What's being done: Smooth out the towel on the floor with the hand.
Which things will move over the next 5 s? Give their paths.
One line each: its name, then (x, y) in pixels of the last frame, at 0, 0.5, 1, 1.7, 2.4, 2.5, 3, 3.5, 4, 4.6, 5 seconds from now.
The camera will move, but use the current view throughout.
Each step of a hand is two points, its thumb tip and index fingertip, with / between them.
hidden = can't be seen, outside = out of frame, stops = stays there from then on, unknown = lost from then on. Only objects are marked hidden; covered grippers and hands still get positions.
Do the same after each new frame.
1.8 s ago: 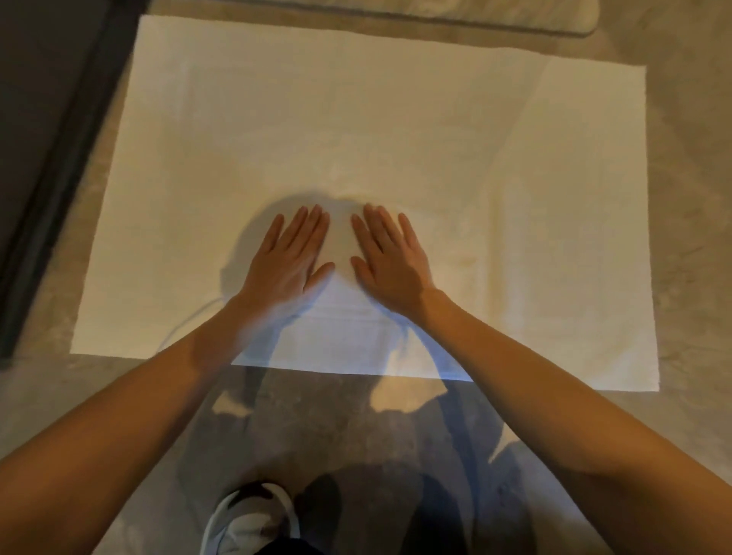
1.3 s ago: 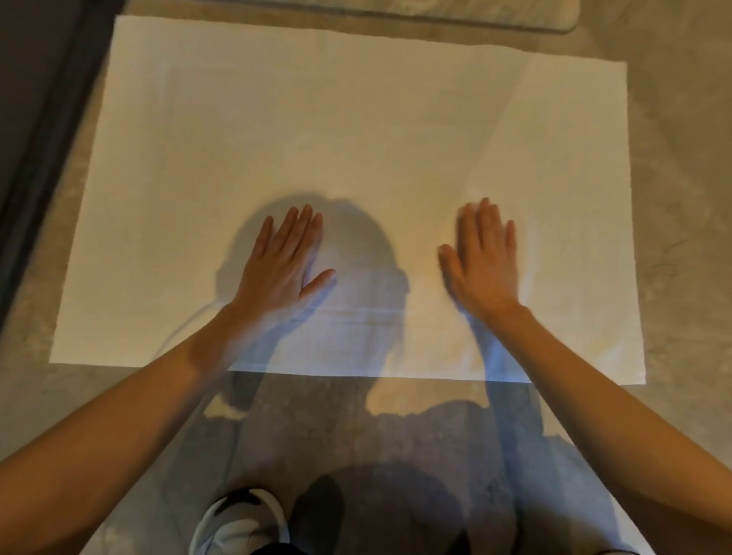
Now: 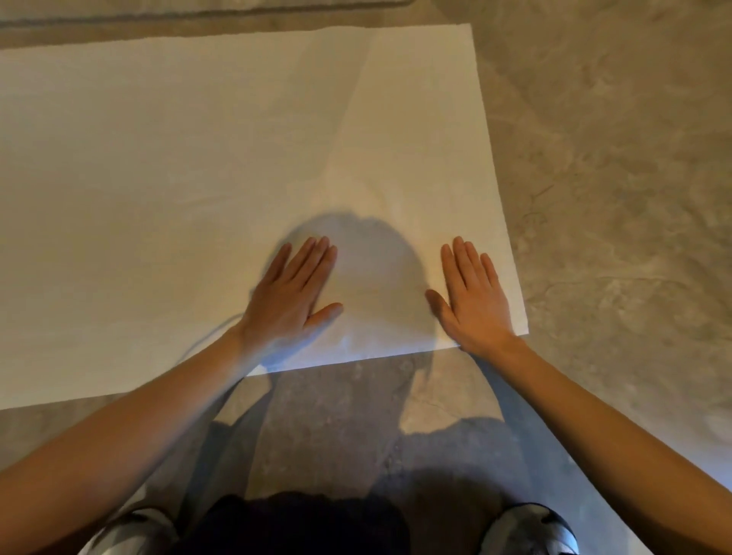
white towel: (212, 200) (214, 200) (223, 198) (222, 198) (225, 198) (227, 197) (242, 199) (243, 200) (242, 200) (227, 195) (226, 192)
left hand: (339, 301)/(329, 248) (330, 222)/(316, 177) (330, 215)/(311, 167) (307, 180)/(291, 138) (311, 141)/(293, 102) (311, 141)/(293, 104) (313, 142)/(294, 105) (311, 144)/(293, 106) (312, 144)/(294, 105) (312, 142)/(294, 102) (273, 154)/(239, 117)
right hand: (431, 289)/(449, 246) (353, 227)/(350, 190) (443, 196)/(462, 164) (406, 160)/(410, 127) (357, 129)/(355, 96) (389, 123)/(392, 92) (302, 71)/(299, 38) (398, 51)/(415, 25) (437, 57)/(464, 30) (427, 113)/(454, 81) (327, 171)/(339, 129)

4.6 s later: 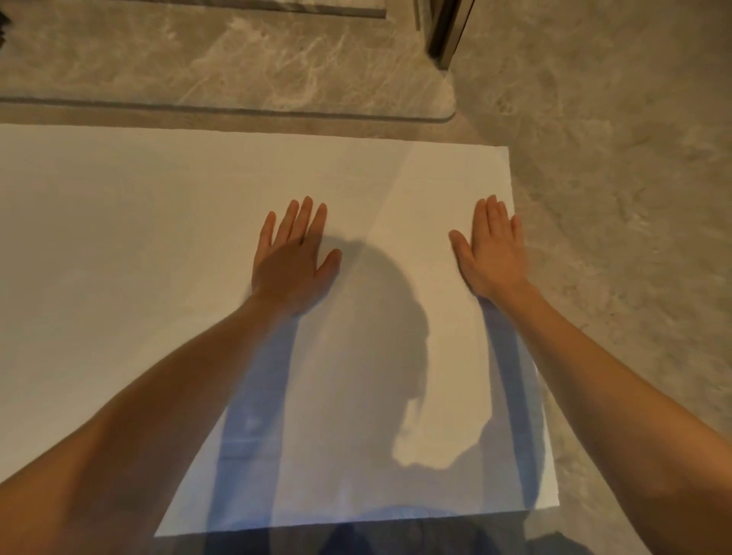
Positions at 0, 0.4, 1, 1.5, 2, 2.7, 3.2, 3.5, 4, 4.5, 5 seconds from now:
white towel: (234, 298) (234, 303) (240, 312) (237, 309) (232, 306) (225, 305) (211, 310) (217, 310) (208, 305) (213, 304) (215, 299)
left hand: (333, 251)/(320, 207) (291, 266)/(260, 223) (170, 350)/(136, 300) (165, 347)/(132, 293) (225, 380)/(226, 340) (167, 419)/(151, 362) (99, 431)/(70, 363) (243, 356)/(229, 309) (275, 364)/(256, 315) (223, 341)/(194, 283) (193, 345)/(172, 288)
right hand: (458, 232)/(487, 202) (347, 292)/(365, 247) (321, 339)/(337, 290) (316, 333)/(334, 284) (230, 386)/(243, 342) (261, 407)/(282, 358) (330, 376)/(359, 325) (299, 307)/(311, 265) (451, 330)/(484, 301) (282, 334)/(301, 283) (246, 339)/(271, 292)

